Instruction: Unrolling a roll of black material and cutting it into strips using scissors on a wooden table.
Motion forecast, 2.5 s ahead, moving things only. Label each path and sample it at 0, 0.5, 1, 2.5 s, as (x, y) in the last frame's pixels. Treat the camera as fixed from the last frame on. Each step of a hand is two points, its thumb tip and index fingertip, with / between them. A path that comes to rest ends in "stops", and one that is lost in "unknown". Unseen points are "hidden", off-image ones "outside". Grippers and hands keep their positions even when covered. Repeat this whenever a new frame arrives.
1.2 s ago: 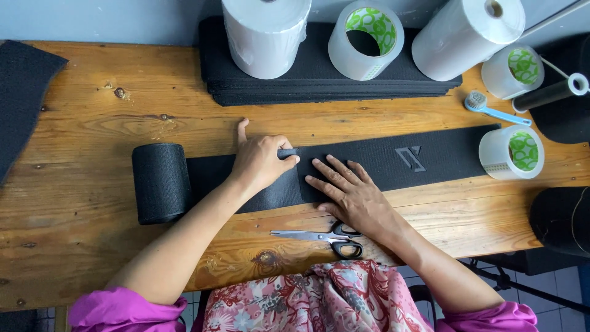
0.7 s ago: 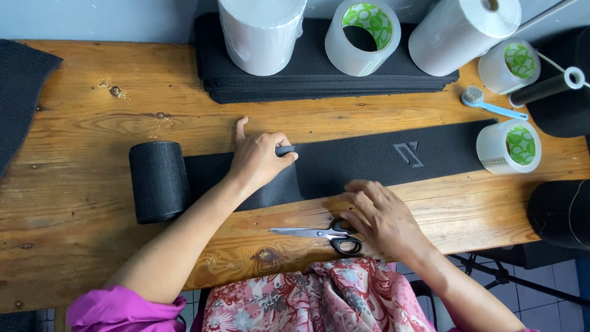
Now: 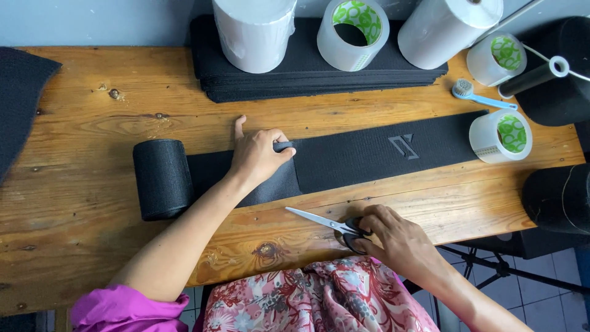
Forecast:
black-handled scissors: (336, 226) (354, 250) (334, 255) (320, 236)
right hand: (356, 243)/(362, 226) (377, 275)/(371, 289) (356, 273)/(346, 288) (333, 249)/(323, 273)

